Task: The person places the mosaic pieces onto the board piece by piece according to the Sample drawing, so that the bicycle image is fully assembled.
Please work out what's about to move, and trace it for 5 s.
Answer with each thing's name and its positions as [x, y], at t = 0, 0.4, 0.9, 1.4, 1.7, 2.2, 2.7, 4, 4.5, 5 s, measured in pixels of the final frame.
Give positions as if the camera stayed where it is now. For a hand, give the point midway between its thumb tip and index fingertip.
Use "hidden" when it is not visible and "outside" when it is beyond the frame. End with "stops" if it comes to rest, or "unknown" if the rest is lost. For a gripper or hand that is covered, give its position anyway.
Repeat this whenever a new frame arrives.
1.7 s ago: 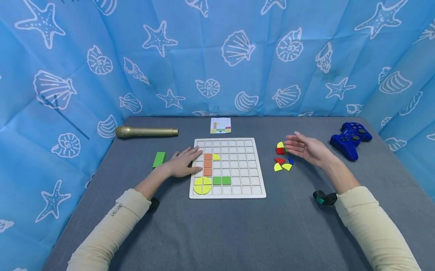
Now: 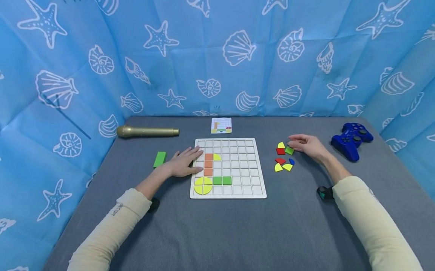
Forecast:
green square mosaic piece: [290, 151] [288, 150] [289, 151] [293, 147] [297, 148] [294, 148] [281, 155] [247, 175] [240, 178] [237, 180]
right hand: [294, 140] [292, 147] [291, 149] [297, 147] [301, 145] [300, 146] [287, 153] [253, 174] [245, 177] [242, 179]

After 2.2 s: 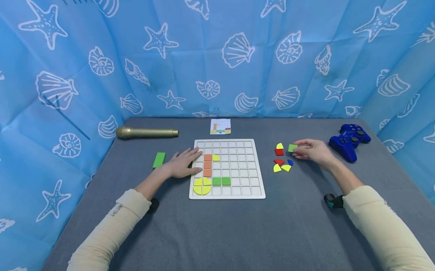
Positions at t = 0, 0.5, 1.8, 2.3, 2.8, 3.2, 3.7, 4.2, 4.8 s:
green square mosaic piece: [293, 148] [280, 156] [246, 175] [239, 178] [236, 181] stops
right hand: [298, 147] [285, 154] [252, 174] [244, 178] [241, 180] [241, 178] [246, 175] [261, 166] [290, 149]

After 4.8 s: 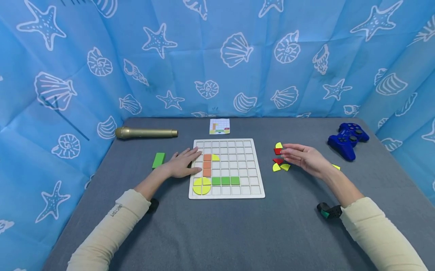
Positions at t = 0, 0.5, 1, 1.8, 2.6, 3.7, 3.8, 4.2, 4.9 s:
blue semicircle mosaic piece: [289, 161] [289, 161] [290, 160] [288, 161] [284, 161] [283, 159] [283, 159] [281, 157] [263, 165]
right hand: [289, 148] [300, 148] [294, 158] [290, 159] [287, 159] [286, 159] [286, 159] [285, 158] [270, 164]

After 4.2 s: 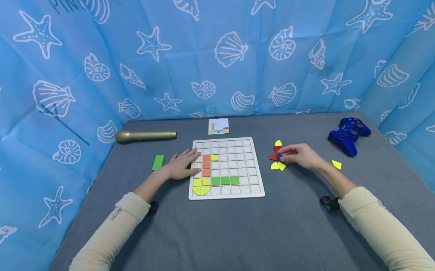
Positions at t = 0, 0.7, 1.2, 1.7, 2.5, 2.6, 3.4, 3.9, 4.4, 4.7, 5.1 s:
blue semicircle mosaic piece: [279, 155] [262, 163] [243, 177] [230, 187] [227, 187] stops
right hand: [284, 155] [268, 163] [249, 177] [236, 188] [232, 185] [232, 184] [231, 183] [246, 176] [275, 159] [288, 151] [290, 153]

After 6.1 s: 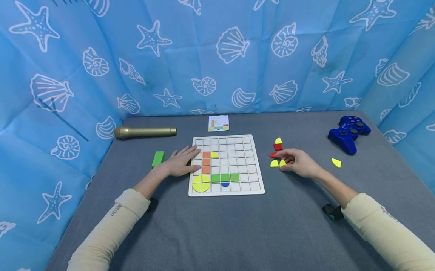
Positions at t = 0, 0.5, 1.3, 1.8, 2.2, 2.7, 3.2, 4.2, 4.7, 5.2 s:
yellow quarter-circle mosaic piece: [282, 163] [282, 162] [264, 168] [249, 173] [244, 176] stops
right hand: [282, 163] [282, 163] [267, 167] [252, 172] [246, 175] [248, 169] [240, 168] [275, 145] [280, 149] [276, 151]

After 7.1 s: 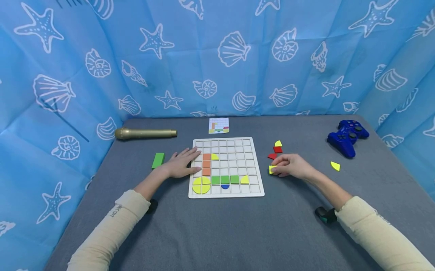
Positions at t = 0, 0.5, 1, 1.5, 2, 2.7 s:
yellow quarter-circle mosaic piece: [273, 169] [265, 171] [253, 180] [248, 185] stops
right hand: [276, 169] [268, 171] [259, 181] [253, 186] stops

